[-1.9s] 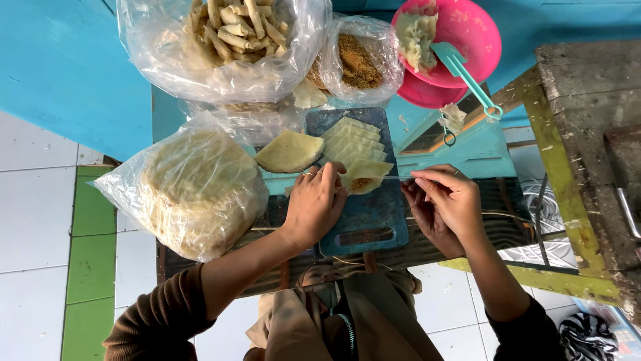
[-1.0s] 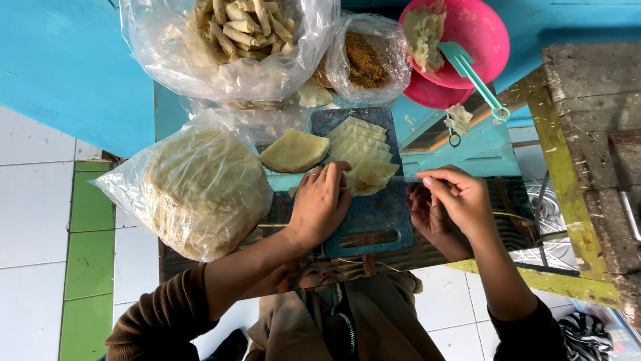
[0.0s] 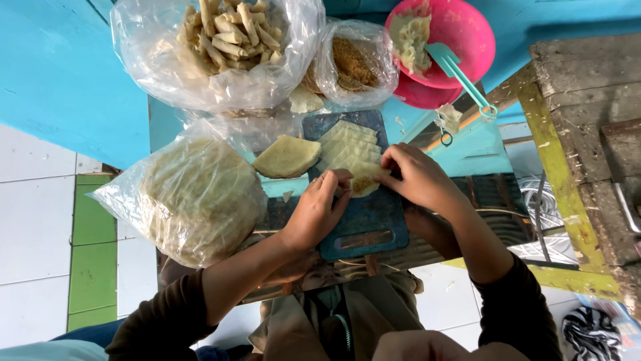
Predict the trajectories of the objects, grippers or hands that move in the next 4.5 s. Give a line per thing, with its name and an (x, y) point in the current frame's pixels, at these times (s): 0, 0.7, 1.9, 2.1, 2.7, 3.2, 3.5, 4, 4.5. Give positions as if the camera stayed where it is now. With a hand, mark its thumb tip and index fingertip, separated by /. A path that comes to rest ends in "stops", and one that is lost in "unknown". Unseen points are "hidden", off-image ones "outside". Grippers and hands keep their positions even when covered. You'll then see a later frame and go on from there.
thin pale pastry wrapper: (364, 182) (382, 179) (372, 201) (372, 200) (382, 194) (371, 201) (372, 222) (359, 213) (354, 184)
left hand: (347, 198)/(347, 179) (372, 201)/(372, 181) (362, 200)/(360, 193) (372, 201)/(364, 195) (373, 199)/(376, 188) (371, 205)/(360, 201) (367, 224)/(361, 219) (354, 217)/(344, 216) (349, 185)/(343, 184)
right hand: (378, 179)/(389, 165) (391, 178)/(396, 166) (383, 205)/(379, 193) (390, 197)/(381, 189) (398, 193)/(390, 182) (379, 199)/(382, 192) (388, 216)/(381, 211) (370, 211)/(367, 204) (368, 181)/(365, 175)

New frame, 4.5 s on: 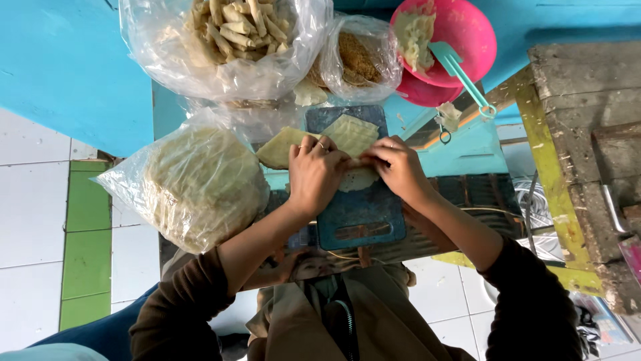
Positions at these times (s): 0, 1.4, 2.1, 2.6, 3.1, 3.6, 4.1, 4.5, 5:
small clear plastic spoon: hidden hidden (374, 84) (378, 89) (375, 85) (363, 94) (376, 82) (370, 160) (371, 177)
thin pale pastry wrapper: (358, 179) (358, 179) (365, 170) (375, 185) (357, 190) (350, 187) (350, 187) (350, 187) (349, 179)
left hand: (350, 162)/(345, 161) (345, 186)/(340, 172) (350, 165)/(347, 144) (366, 179)/(363, 159) (340, 191)/(333, 166) (331, 200)/(323, 176) (329, 195)/(324, 172) (320, 184)/(317, 162) (327, 181)/(324, 159)

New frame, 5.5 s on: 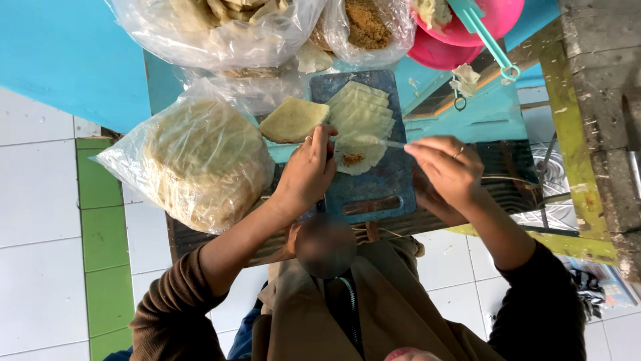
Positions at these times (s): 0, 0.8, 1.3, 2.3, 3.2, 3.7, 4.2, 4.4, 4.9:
small clear plastic spoon: (387, 142) (377, 39) stops
thin pale pastry wrapper: (358, 155) (357, 143) (350, 149) (344, 149) (340, 157) (342, 147) (343, 142) (346, 159) (349, 166)
left hand: (332, 160)/(331, 134) (338, 141)/(335, 113) (332, 160)/(331, 137) (329, 158)/(332, 142) (330, 168)/(327, 153) (331, 148)/(326, 143) (330, 139)/(326, 135) (332, 158)/(327, 155) (331, 165)/(324, 159)
right hand: (413, 145)/(410, 142) (368, 135)/(381, 120) (362, 148)/(371, 135) (353, 159)/(346, 149) (344, 165)/(349, 156) (346, 146)/(347, 138) (348, 140)/(347, 133) (354, 157)/(351, 152) (346, 166)/(343, 156)

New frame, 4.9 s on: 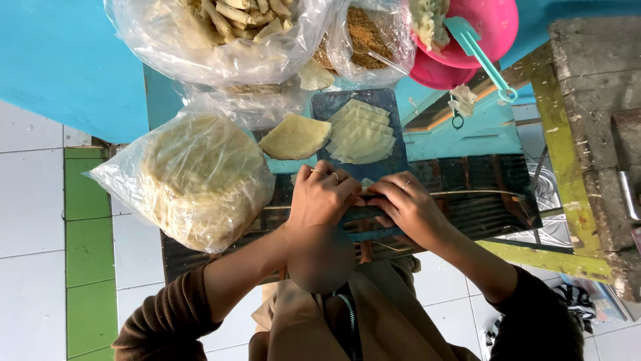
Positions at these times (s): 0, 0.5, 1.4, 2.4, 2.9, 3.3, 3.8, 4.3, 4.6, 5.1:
small clear plastic spoon: (386, 61) (386, 61) hidden (372, 47) (384, 53) (389, 56) (396, 147) (392, 161) (392, 157) (386, 62)
thin pale pastry wrapper: hidden hidden (347, 167) (376, 147) (371, 147) (371, 150) (372, 158) (369, 164) (362, 157) (368, 155)
left hand: (360, 195)/(353, 189) (361, 180)/(355, 168) (325, 181)/(312, 170) (359, 156)/(352, 143) (354, 157)/(348, 140) (357, 163)/(345, 138) (365, 173)/(348, 143) (368, 175)/(349, 145) (348, 165)/(340, 142) (355, 175)/(346, 144)
right hand: (375, 196)/(373, 187) (380, 200)/(375, 180) (290, 17)/(299, 10) (390, 44)/(386, 34) (399, 45)/(395, 37) (424, 63)/(421, 54) (431, 163)/(427, 155) (431, 185)/(428, 179) (430, 177)/(425, 170) (392, 111)/(398, 98)

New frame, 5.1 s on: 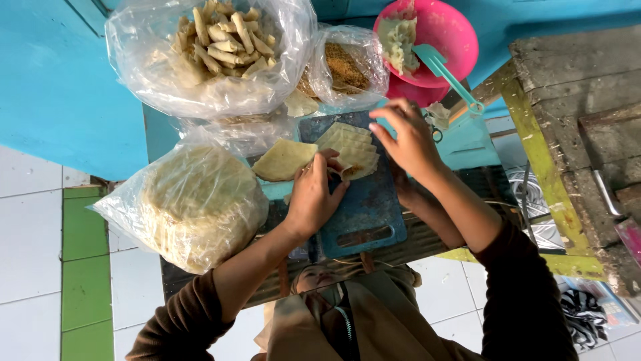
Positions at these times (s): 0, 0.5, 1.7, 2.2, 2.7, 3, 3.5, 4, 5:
thin pale pastry wrapper: (356, 164) (365, 157) (355, 138) (348, 148) (356, 158) (359, 155) (355, 159) (354, 160) (340, 154)
left hand: (346, 185)/(336, 157) (350, 169)/(353, 161) (341, 162)/(354, 136) (353, 162)/(345, 136) (351, 158)/(343, 142) (351, 160)/(348, 155) (349, 155)/(341, 152) (350, 160)/(344, 157) (322, 164)/(313, 158)
right hand: (373, 126)/(377, 115) (375, 156)/(383, 149) (366, 153)/(363, 123) (360, 156)/(351, 136) (362, 154)/(366, 147) (366, 157)/(366, 149) (361, 155)/(366, 149) (362, 159)/(364, 152) (349, 149)/(347, 136)

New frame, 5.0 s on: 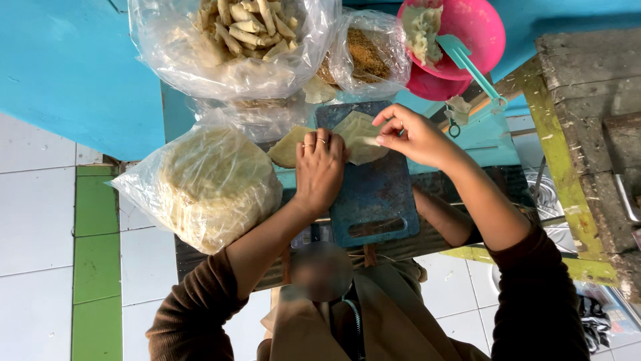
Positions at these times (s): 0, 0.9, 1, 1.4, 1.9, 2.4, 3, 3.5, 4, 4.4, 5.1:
small clear plastic spoon: (383, 80) (389, 82) (393, 82) (388, 75) (393, 63) (389, 63) (403, 142) (393, 180) (397, 183) (394, 76) (400, 58)
thin pale pastry wrapper: (365, 152) (417, 149) (433, 149) (371, 177) (371, 177) (371, 177) (371, 177) (367, 178) (367, 178) (367, 178) (365, 168)
left hand: (347, 151)/(339, 144) (434, 143)/(431, 130) (441, 149)/(437, 135) (376, 183)/(375, 171) (363, 175)/(357, 156) (357, 178)/(354, 162) (360, 192)/(349, 168) (366, 195)/(352, 168) (367, 193)/(354, 168) (358, 190)/(354, 169) (368, 171)/(374, 164)
right hand: (377, 137)/(375, 124) (423, 98)/(425, 87) (431, 96)/(431, 86) (425, 81)/(423, 74) (421, 58)/(419, 52) (413, 59)/(409, 53) (444, 149)/(441, 141) (431, 185)/(428, 178) (441, 186)/(436, 183) (424, 93)/(423, 82) (388, 157)/(391, 143)

